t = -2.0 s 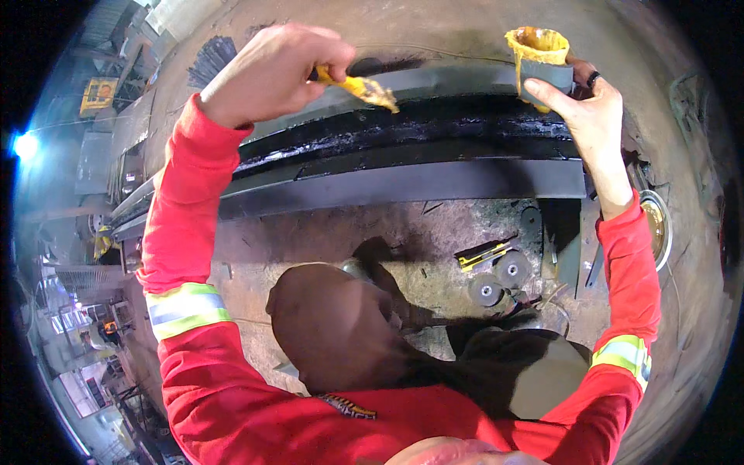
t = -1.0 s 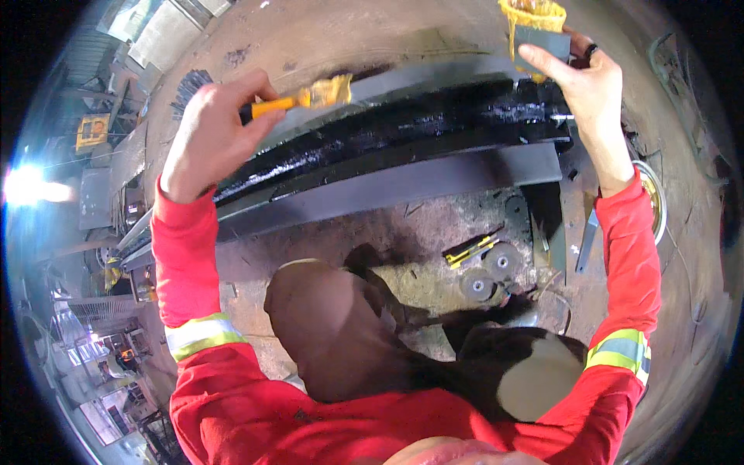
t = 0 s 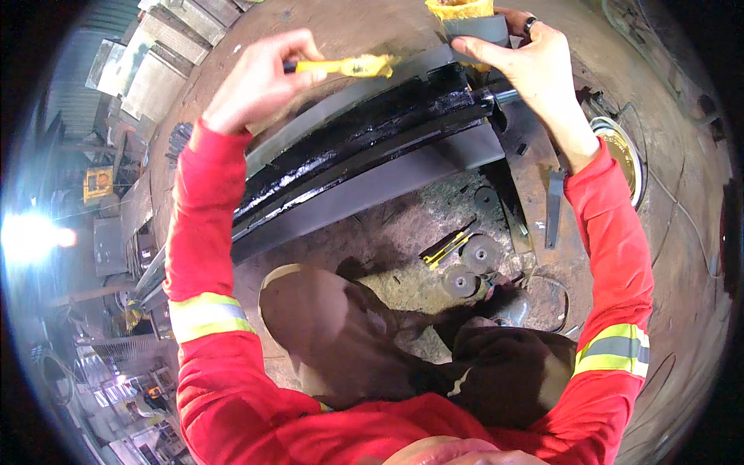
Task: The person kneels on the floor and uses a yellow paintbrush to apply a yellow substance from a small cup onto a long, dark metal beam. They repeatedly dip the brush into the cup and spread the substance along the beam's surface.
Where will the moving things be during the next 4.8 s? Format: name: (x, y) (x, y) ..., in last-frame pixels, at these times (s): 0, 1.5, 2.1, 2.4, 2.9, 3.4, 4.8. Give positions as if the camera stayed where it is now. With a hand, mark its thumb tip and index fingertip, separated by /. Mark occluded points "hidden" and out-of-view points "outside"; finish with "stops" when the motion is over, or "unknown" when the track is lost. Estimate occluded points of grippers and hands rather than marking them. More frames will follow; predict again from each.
yellow paintbrush: (343, 66) (384, 51) (429, 92) (421, 63) (426, 57) (225, 109) (251, 184)
small grey cup with yellow-coated rim: (468, 23) (527, 16) (533, 24) (528, 23) (506, 10) outside (393, 9)
left hand: (319, 76)/(309, 70) (364, 58)/(352, 52) (403, 91)/(399, 77) (398, 67)/(399, 54) (407, 61)/(406, 46) (201, 138)/(193, 129) (246, 217)/(241, 219)
right hand: (465, 37)/(490, 21) outside (530, 1)/outside outside outside (470, 2)/outside (381, 29)/(405, 4)

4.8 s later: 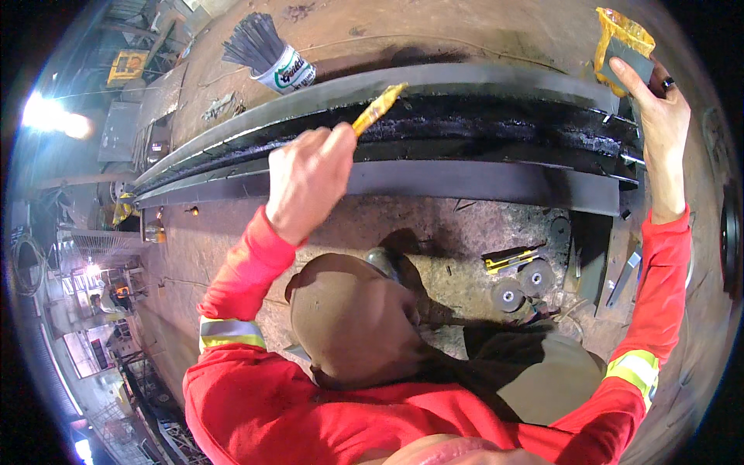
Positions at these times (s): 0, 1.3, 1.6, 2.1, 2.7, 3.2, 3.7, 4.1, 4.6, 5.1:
yellow paintbrush: (374, 110) (320, 125) (325, 73) (608, 200) (507, 140) (483, 106) (495, 140) (503, 164) (478, 119) (409, 20)
small grey cup with yellow-coated rim: (624, 53) (610, 84) (627, 152) (580, 191) (565, 175) (562, 171) (577, 210) (545, 192) (554, 170) (546, 177)
left hand: (347, 148)/(340, 148) (296, 142)/(285, 137) (277, 122)/(269, 97) (556, 161)/(580, 152) (473, 145)/(468, 121) (429, 102)/(432, 76) (517, 209)/(540, 195) (476, 161)/(476, 140) (439, 128)/(436, 110) (351, 59)/(360, 47)
right hand: (614, 63)/(627, 53) (604, 107)/(614, 75) (610, 192)/(624, 134) (566, 222)/(589, 166) (551, 210)/(574, 156) (550, 207)/(574, 153) (549, 227)/(566, 170) (540, 225)/(562, 168) (543, 205)/(569, 153) (536, 214)/(560, 167)

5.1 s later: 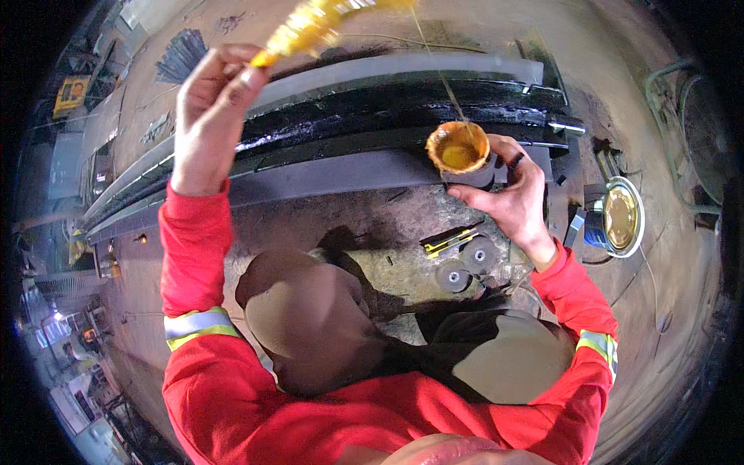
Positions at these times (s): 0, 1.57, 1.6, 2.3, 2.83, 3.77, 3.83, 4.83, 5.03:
yellow paintbrush: (305, 26) (338, 117) (334, 125) (285, 130) (270, 139) (263, 155) (264, 157) (323, 137) (317, 117)
small grey cup with yellow-coated rim: (462, 153) (551, 173) (550, 173) (555, 172) (552, 159) (544, 154) (543, 156) (537, 162) (542, 164)
left hand: (251, 73)/(262, 59) (313, 120)/(303, 104) (309, 125)/(298, 110) (265, 131)/(266, 118) (251, 138)/(249, 125) (236, 163)/(225, 154) (233, 163)/(224, 153) (292, 157)/(295, 152) (301, 121)/(304, 108)
right hand: (455, 190)/(476, 142) (527, 200)/(559, 162) (527, 200)/(558, 162) (537, 193)/(568, 163) (536, 180)/(565, 148) (526, 179)/(557, 145) (526, 180)/(556, 146) (518, 189)/(550, 153) (523, 194)/(553, 158)

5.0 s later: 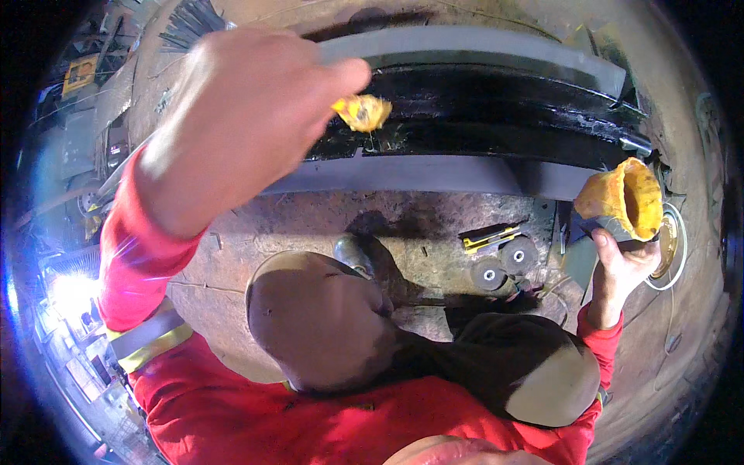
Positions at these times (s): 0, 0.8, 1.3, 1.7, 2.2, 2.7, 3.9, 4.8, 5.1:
yellow paintbrush: (356, 110) (391, 116) (437, 106) (472, 140) (480, 149) (596, 147) (468, 136) (512, 175) (496, 162)
small grey cup with yellow-coated rim: (620, 202) (620, 206) (621, 212) (666, 202) (638, 182) (591, 182) (556, 165) (625, 190) (630, 197)
left hand: (330, 114)/(335, 97) (370, 95)/(365, 67) (418, 96)/(405, 78) (451, 119)/(444, 107) (451, 141)/(455, 130) (501, 115)/(548, 91) (440, 178)/(414, 161) (499, 150)/(489, 136) (484, 143)/(471, 130)
right hand: (594, 233)/(630, 196) (592, 236)/(630, 196) (600, 243)/(638, 209) (641, 213)/(674, 192) (613, 210)/(644, 167) (585, 202)/(606, 146) (553, 199)/(572, 143) (612, 211)/(630, 179) (616, 219)/(634, 186)

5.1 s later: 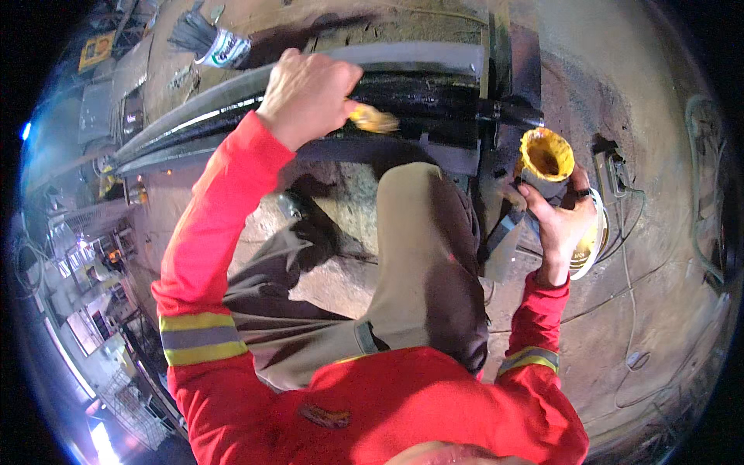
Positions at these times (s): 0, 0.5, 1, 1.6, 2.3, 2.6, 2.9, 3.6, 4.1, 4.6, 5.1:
yellow paintbrush: (365, 116) (424, 117) (433, 130) (437, 129) (453, 144) (449, 149) (473, 137) (451, 127) (428, 160) (397, 126) (394, 138)
small grey cup with yellow-coated rim: (544, 164) (543, 173) (545, 185) (548, 188) (550, 193) (553, 189) (547, 186) (547, 193) (545, 196) (542, 190) (537, 191)
left hand: (356, 101)/(338, 90) (413, 107)/(395, 94) (399, 139)/(406, 130) (413, 134)/(418, 125) (437, 139)/(430, 126) (428, 154)/(416, 143) (455, 145)/(441, 135) (424, 139)/(417, 124) (402, 174)/(393, 170) (373, 150)/(366, 139) (366, 136)/(356, 122)
right hand: (520, 184)/(555, 155) (521, 196)/(555, 165) (523, 206)/(556, 177) (526, 207)/(562, 181) (528, 210)/(561, 185) (527, 212)/(562, 186) (524, 209)/(560, 184) (524, 211)/(559, 185) (524, 216)/(557, 189) (520, 213)/(553, 184) (516, 214)/(548, 184)

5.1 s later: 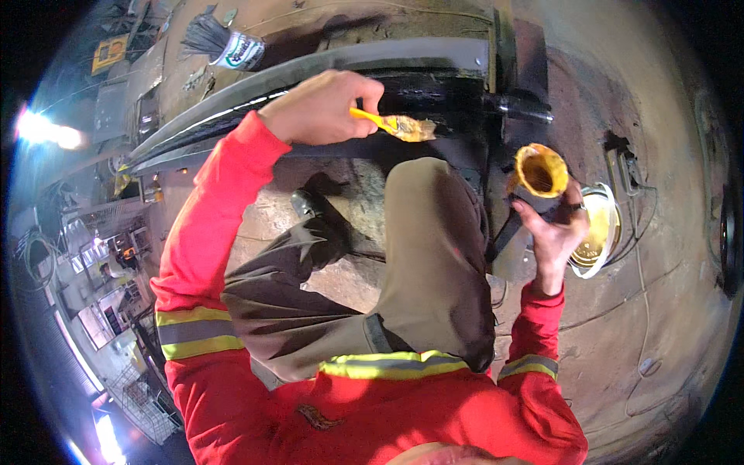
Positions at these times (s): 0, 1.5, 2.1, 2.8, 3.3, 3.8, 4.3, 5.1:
yellow paintbrush: (393, 124) (260, 126) (255, 132) (329, 120) (370, 93) (401, 119) (435, 149) (343, 99)
small grey cup with yellow-coated rim: (538, 178) (532, 179) (527, 177) (531, 181) (536, 187) (516, 193) (491, 172) (503, 165)
left hand: (365, 122)/(357, 110) (251, 126)/(240, 123) (244, 137)/(235, 133) (316, 118)/(305, 110) (349, 92)/(338, 80) (464, 209)/(467, 197) (414, 156)/(405, 138) (299, 116)/(294, 113)
right hand: (517, 201)/(550, 170) (510, 203)/(543, 169) (506, 201)/(539, 166) (510, 205)/(542, 171) (514, 208)/(549, 174) (487, 220)/(517, 169) (481, 197)/(514, 152) (492, 189)/(526, 152)

